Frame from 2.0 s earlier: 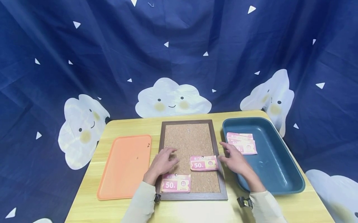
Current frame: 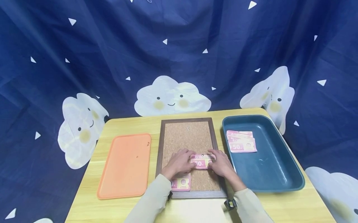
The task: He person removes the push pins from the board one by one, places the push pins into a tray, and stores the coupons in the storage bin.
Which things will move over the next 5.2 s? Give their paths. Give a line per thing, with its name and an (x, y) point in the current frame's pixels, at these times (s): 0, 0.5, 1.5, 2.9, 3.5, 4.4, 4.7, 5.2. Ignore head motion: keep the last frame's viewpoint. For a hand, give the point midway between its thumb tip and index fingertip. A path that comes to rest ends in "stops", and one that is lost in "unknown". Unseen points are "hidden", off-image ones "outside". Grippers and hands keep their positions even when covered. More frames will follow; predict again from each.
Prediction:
left hand: (195, 160) (198, 159) (201, 156) stops

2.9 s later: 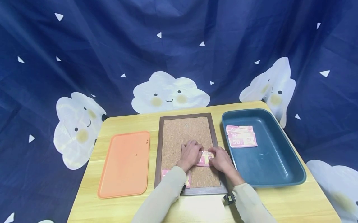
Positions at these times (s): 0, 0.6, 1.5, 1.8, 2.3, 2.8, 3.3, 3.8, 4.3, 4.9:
small metal push pin: hidden hidden hidden hidden hidden (202, 152) (201, 152) (198, 150) (195, 148) (190, 147)
left hand: (201, 151) (201, 151) (201, 152) (201, 152) (201, 152) (201, 152) (200, 153) (196, 151) (193, 150) (188, 148)
right hand: (209, 155) (210, 156) (210, 156) (210, 156) (209, 157) (209, 157) (209, 157) (209, 152) (211, 149) (211, 147)

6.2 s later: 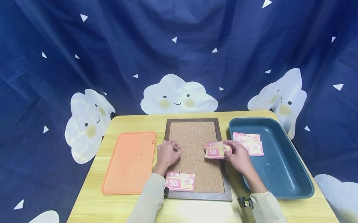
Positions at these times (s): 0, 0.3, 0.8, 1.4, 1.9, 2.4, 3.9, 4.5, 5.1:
pink 50 coupon: (218, 150) (222, 148) (227, 145) (236, 141) (241, 138) (244, 138) (250, 141) (248, 144) (247, 146)
small metal push pin: (180, 149) (177, 149) (174, 150) (165, 148) (161, 147) (156, 146) (141, 147) (142, 149) (143, 151)
left hand: (178, 150) (175, 150) (172, 151) (163, 149) (159, 147) (154, 146) (139, 148) (140, 150) (141, 151)
right hand: (225, 147) (230, 145) (235, 142) (246, 139) (251, 137) (254, 137) (259, 139) (257, 142) (256, 146)

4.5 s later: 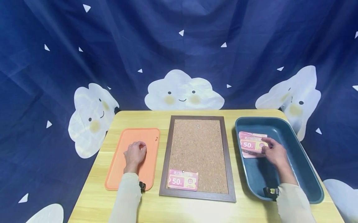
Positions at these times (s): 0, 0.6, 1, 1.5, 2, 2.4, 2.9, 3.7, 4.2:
left hand: (144, 147) (144, 148) (144, 148) (145, 148) (146, 148) (148, 145) (151, 145) (158, 148) (160, 149)
right hand: (264, 143) (263, 147) (263, 148) (262, 148) (263, 146) (261, 143) (258, 140) (251, 141) (246, 142)

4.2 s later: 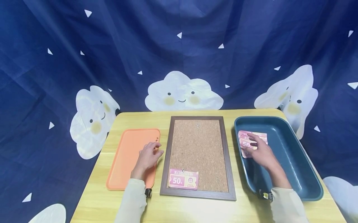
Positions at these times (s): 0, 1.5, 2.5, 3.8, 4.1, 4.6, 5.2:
left hand: (161, 149) (169, 158) (176, 165) (179, 169) stops
right hand: (245, 140) (231, 149) (222, 153) (208, 163) (203, 167) (198, 172) (195, 173)

